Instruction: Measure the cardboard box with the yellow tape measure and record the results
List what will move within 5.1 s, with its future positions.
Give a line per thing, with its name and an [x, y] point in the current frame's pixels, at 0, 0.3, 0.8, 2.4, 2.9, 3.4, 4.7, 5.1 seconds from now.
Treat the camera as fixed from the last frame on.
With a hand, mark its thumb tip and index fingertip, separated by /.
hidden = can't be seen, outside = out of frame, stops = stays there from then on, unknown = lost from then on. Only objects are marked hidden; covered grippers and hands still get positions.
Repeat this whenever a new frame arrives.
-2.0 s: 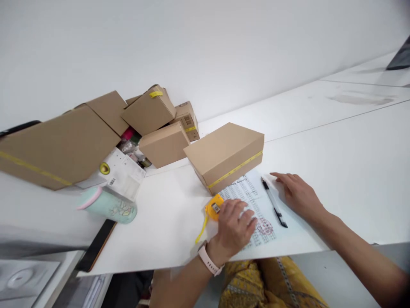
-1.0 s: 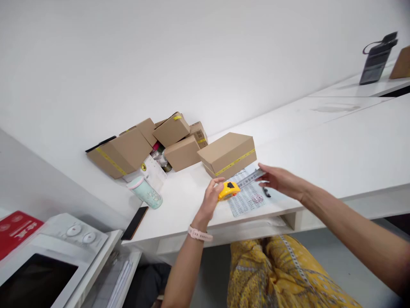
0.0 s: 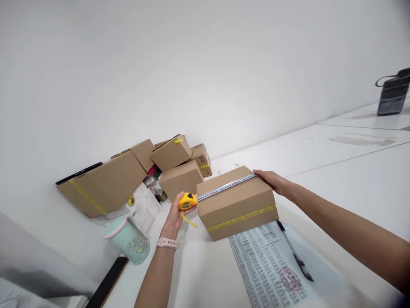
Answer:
yellow tape measure: [188, 201] [186, 197] [187, 196] [186, 194] [190, 198] [188, 193] [174, 218] [182, 212]
cardboard box with yellow tape stripe: [236, 202] [233, 201] [234, 199] [234, 203] [235, 202] [235, 198] [232, 216] [238, 218]
left hand: [185, 192]/[189, 195] [184, 188]/[189, 191] [185, 187]/[191, 192] [183, 188]/[179, 189] unknown

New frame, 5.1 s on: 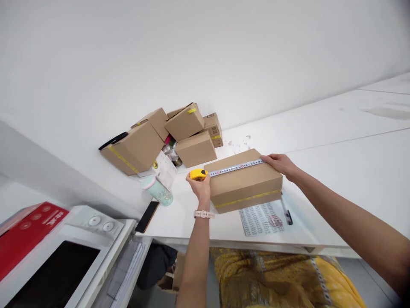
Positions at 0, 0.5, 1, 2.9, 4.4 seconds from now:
yellow tape measure: [199, 175] [193, 182] [187, 187] [271, 249] [278, 212]
cardboard box with yellow tape stripe: [244, 181] [244, 179] [240, 181] [235, 182] [235, 182]
left hand: [206, 172]/[192, 172] [202, 177]/[186, 180] [196, 179]/[181, 186] [276, 253]/[280, 238] [255, 194]/[264, 194]
right hand: [260, 157]/[262, 163] [259, 157]/[261, 162] [254, 159]/[257, 161] [235, 145]/[241, 149] [224, 159]/[232, 159]

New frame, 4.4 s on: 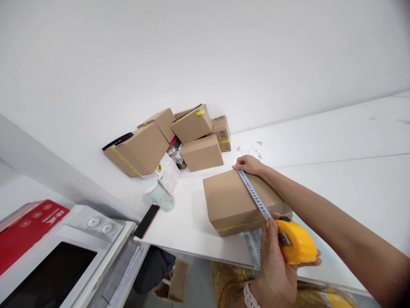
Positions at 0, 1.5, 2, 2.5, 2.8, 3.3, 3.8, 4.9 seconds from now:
yellow tape measure: [296, 242] [266, 228] [231, 219] [200, 212] [219, 226] [271, 263] [286, 273] [287, 271]
cardboard box with yellow tape stripe: [243, 202] [243, 202] [248, 197] [251, 192] [251, 196] stops
left hand: [270, 221]/[279, 217] [254, 206]/[267, 212] unknown
right hand: [232, 168]/[241, 169] [232, 162]/[238, 165] [307, 199]/[289, 188] [275, 178]/[281, 159] [276, 180]/[275, 159] [267, 176]/[263, 163] [264, 177]/[249, 166] [255, 177]/[251, 168]

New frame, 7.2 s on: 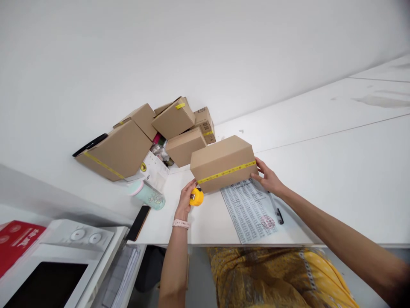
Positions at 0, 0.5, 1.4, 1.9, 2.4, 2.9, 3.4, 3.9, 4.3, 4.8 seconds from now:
yellow tape measure: [196, 197] [206, 158] [212, 156] stops
black and clear pen: [276, 208] [278, 204] [272, 188] [278, 183] [276, 187] [272, 186] stops
left hand: [196, 183]/[195, 180] [204, 146]/[202, 146] [269, 232]/[262, 215] [254, 199]/[255, 190] stops
right hand: [250, 173]/[251, 156] [273, 194]/[267, 188] [259, 192]/[261, 195] [265, 194]/[269, 198] stops

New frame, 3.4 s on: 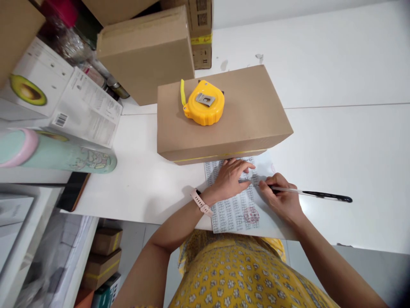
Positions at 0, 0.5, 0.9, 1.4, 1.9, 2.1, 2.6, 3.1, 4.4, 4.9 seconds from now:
black and clear pen: [302, 192] [303, 193] [303, 191] [304, 192] [304, 192] [306, 192] [305, 191] [306, 190] [300, 202] [247, 185]
left hand: [248, 181]/[254, 171] [248, 180]/[255, 171] [248, 181]/[255, 172] [248, 181]/[254, 171] [247, 180]/[254, 172] [247, 181]/[253, 172] [247, 180]/[253, 172] [247, 181]/[253, 172] [247, 181]/[254, 172] [219, 125]/[195, 86]
right hand: [260, 182]/[268, 190] [261, 181]/[270, 189] [260, 181]/[270, 190] [262, 181]/[270, 189] [262, 181]/[271, 189] [263, 181]/[271, 189] [263, 182]/[271, 189] [263, 181]/[271, 189] [280, 174]/[280, 172] [278, 173]/[275, 156]

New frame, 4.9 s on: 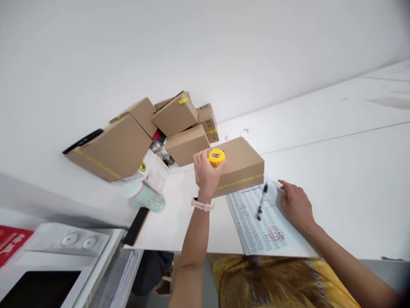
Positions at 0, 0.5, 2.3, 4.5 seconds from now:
yellow tape measure: [217, 157] [236, 177] [185, 169] [235, 193]
cardboard box with yellow tape stripe: [233, 167] [233, 167] [227, 171] [224, 176]
left hand: [224, 162]/[212, 151] [234, 171]/[240, 165] unknown
right hand: [285, 194]/[277, 181] [282, 174]/[266, 184] [244, 147]/[249, 152] [224, 135]/[222, 136]

